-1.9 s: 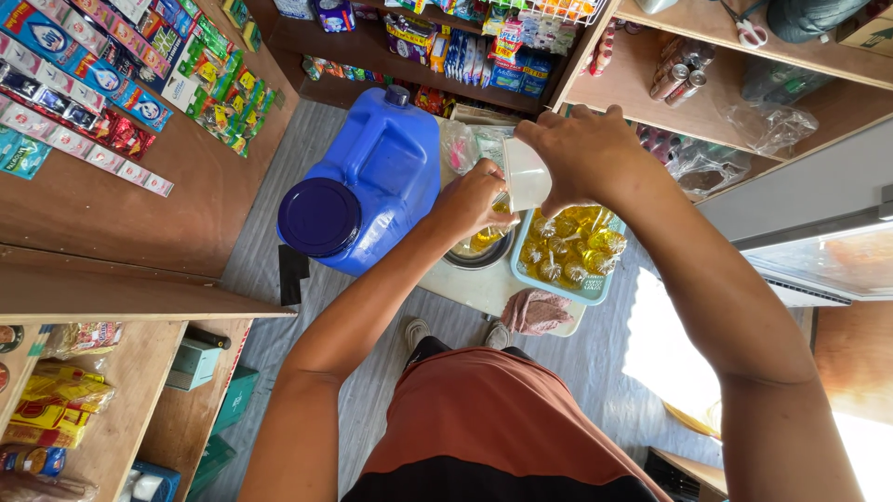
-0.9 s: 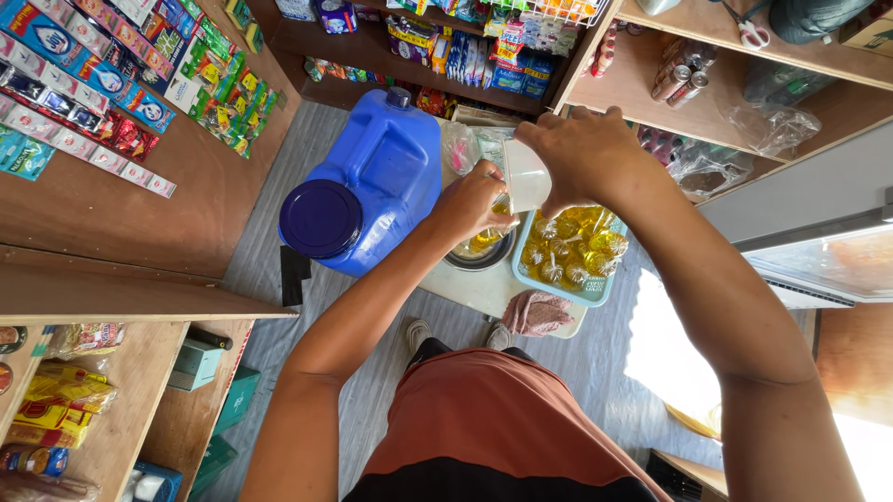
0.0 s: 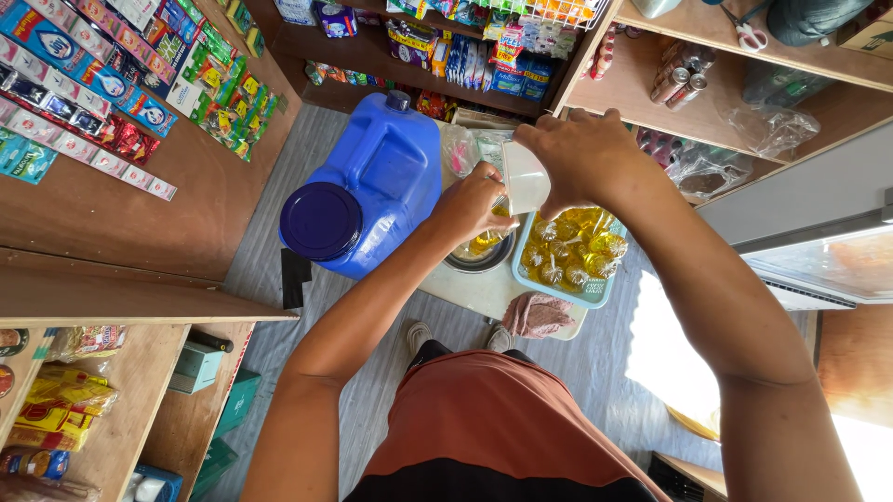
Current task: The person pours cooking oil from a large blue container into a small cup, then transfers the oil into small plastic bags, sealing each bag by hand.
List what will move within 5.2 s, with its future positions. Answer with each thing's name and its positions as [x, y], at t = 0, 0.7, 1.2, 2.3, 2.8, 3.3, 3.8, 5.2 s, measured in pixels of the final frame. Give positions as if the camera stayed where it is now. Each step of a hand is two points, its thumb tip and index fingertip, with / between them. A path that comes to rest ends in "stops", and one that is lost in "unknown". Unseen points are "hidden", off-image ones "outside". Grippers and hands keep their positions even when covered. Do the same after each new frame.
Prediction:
clear plastic measuring cup: [525, 179] [538, 177] [507, 178] [304, 197] stops
small plastic bag of oil: [491, 226] [488, 231] [456, 243] [414, 268] [460, 229] [510, 222] [517, 207] [519, 210]
left hand: [515, 226]/[502, 194] [510, 224]/[502, 193] [473, 245]/[462, 212] [428, 277]/[421, 241] [468, 253]/[466, 223] [519, 227]/[512, 213] [516, 211]/[508, 204] [506, 206]/[504, 193]
right hand: [550, 227]/[522, 139] [556, 228]/[539, 140] [510, 228]/[501, 143] [335, 245]/[315, 138] [468, 234]/[478, 214] [526, 209]/[523, 198] [537, 190]/[535, 184] [550, 192]/[538, 184]

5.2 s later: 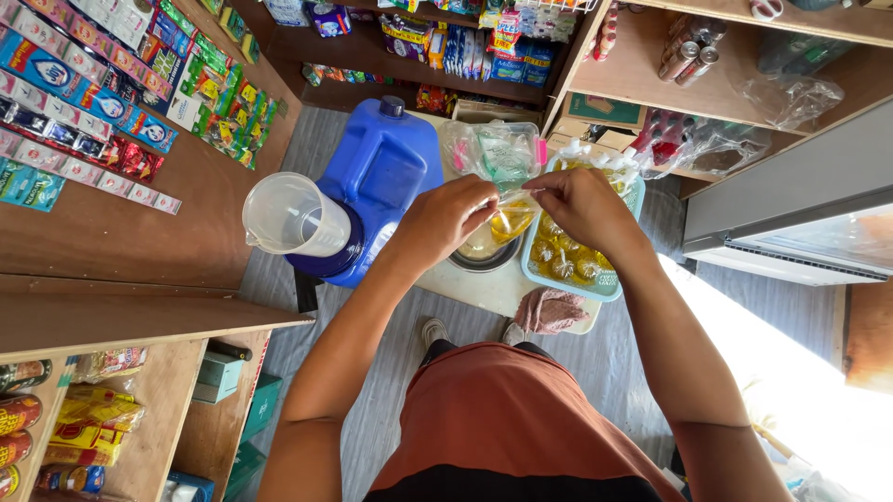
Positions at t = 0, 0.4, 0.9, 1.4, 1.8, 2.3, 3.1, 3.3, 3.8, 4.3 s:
small plastic bag of oil: [509, 216] [499, 215] [498, 201] [477, 201] [489, 216] [486, 209] [491, 196] [497, 198] [502, 191] [494, 197]
left hand: [495, 213]/[492, 201] [497, 196]/[488, 188] [489, 187]/[482, 180] [487, 184]/[479, 178] [491, 190]/[484, 183] [506, 211]/[494, 180] [499, 182]/[498, 191] [501, 185]/[504, 180] [506, 203]/[510, 195] [517, 203]/[512, 185]
right hand: [540, 196]/[527, 187] [519, 195]/[504, 189] [542, 178]/[535, 169] [520, 209]/[520, 166] [493, 195]/[489, 185] [492, 188]/[489, 183] [509, 184]/[520, 131] [500, 191]/[499, 168] [494, 207]/[497, 153] [498, 178]/[490, 168]

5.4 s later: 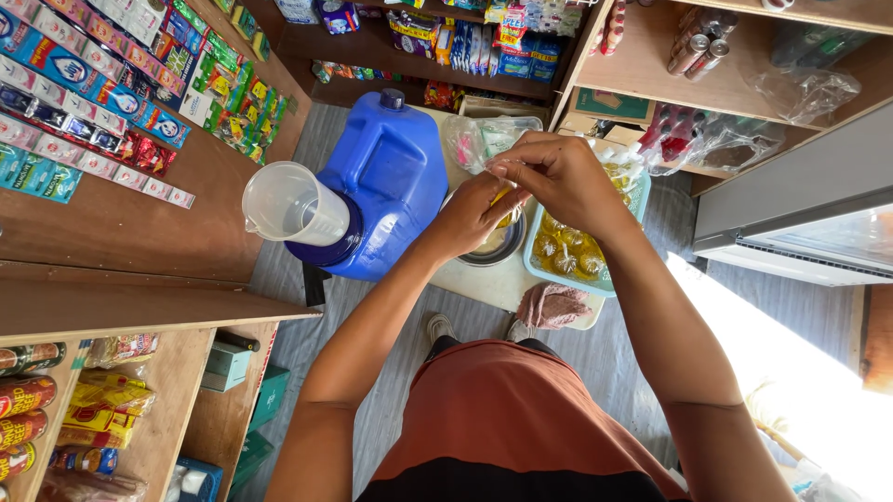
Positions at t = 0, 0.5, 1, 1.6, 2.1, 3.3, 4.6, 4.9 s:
small plastic bag of oil: [501, 202] [499, 187] [506, 183] [492, 194] [493, 203] [500, 209] [510, 234] [510, 225]
left hand: [524, 193]/[518, 192] [510, 162]/[533, 169] [508, 145]/[515, 171] [485, 148]/[514, 156] [491, 156]/[516, 158] [494, 155]/[499, 188] [514, 223]/[517, 228] [517, 212]/[515, 224]
right hand: [501, 167]/[492, 164] [530, 188]/[542, 138] [491, 224]/[540, 196] [493, 220]/[499, 187] [470, 239]/[515, 182] [485, 239]/[524, 187] [501, 216]/[502, 208] [521, 190]/[520, 183]

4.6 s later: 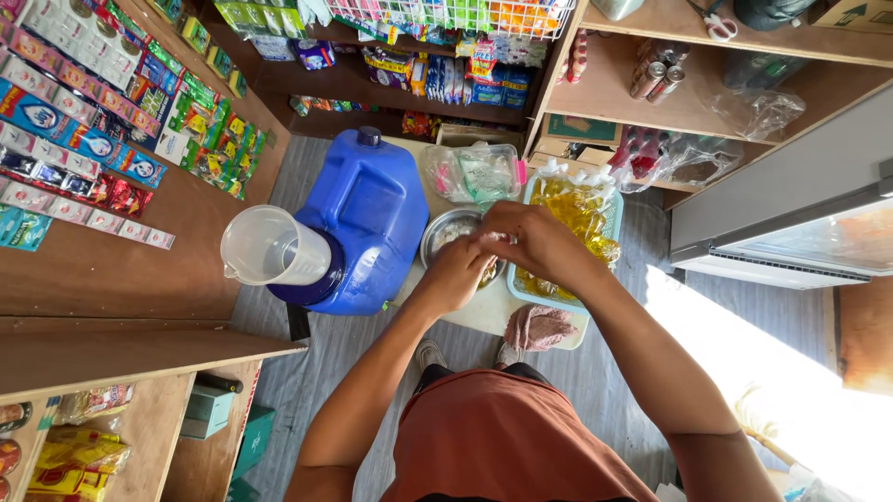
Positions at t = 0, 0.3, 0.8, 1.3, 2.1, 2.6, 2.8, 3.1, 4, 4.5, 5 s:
small plastic bag of oil: [488, 262] [487, 253] [484, 271] [493, 266] [490, 253] [479, 244] [483, 242] [479, 238] [494, 244] [490, 242] [488, 253]
left hand: [492, 250]/[496, 254] [494, 240]/[493, 251] [496, 264]/[488, 264] [509, 259]/[502, 251] [518, 266]/[514, 218] [501, 259]/[486, 210] [508, 253]/[503, 211] [500, 260]/[488, 208] [505, 266]/[503, 215] [506, 266]/[500, 224] [509, 275]/[499, 239]
right hand: [478, 247]/[478, 238] [495, 221]/[494, 214] [510, 269]/[495, 240] [499, 244]/[514, 250] [489, 248]/[492, 252] [480, 234]/[482, 237] [477, 222]/[474, 226] [486, 221]/[485, 227] [492, 219]/[497, 221] [488, 222]/[498, 222] [488, 231]/[495, 228]

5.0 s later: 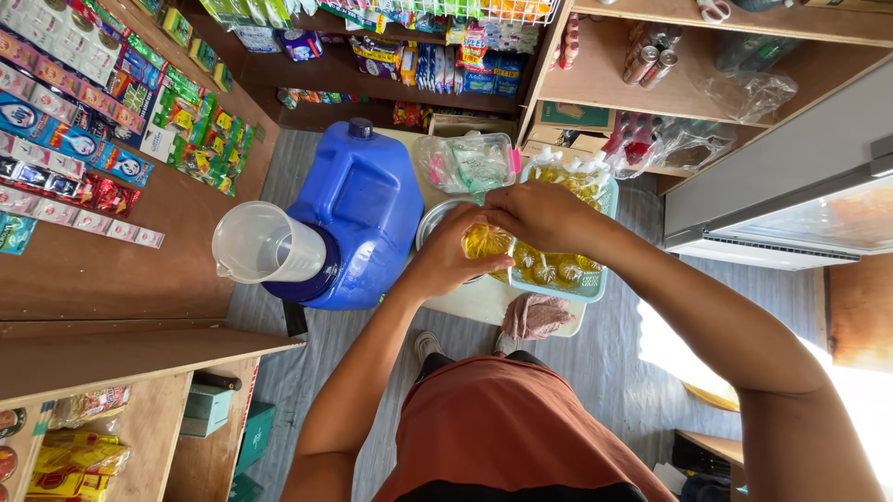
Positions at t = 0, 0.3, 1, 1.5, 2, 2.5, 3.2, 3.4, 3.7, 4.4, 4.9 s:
small plastic bag of oil: [487, 243] [487, 244] [476, 235] [542, 234] [527, 280] [496, 265] [495, 259] [512, 254] [537, 266] [566, 262] [566, 261]
left hand: [508, 264]/[497, 228] [499, 237]/[509, 229] [479, 222]/[482, 209] [499, 245]/[519, 239] [496, 262]/[505, 254] [492, 237]/[501, 232] [498, 241]/[496, 240] [510, 250]/[508, 248] [536, 261]/[535, 255] [564, 251]/[563, 246] [560, 249]/[558, 247]
right hand: [486, 220]/[493, 218] [490, 218]/[501, 217] [498, 224]/[492, 238] [515, 268]/[502, 290] [505, 260]/[491, 244] [505, 234]/[496, 224] [506, 243]/[503, 238] [517, 249]/[521, 249] [541, 259]/[542, 265] [570, 248]/[570, 244] [566, 254]/[567, 246]

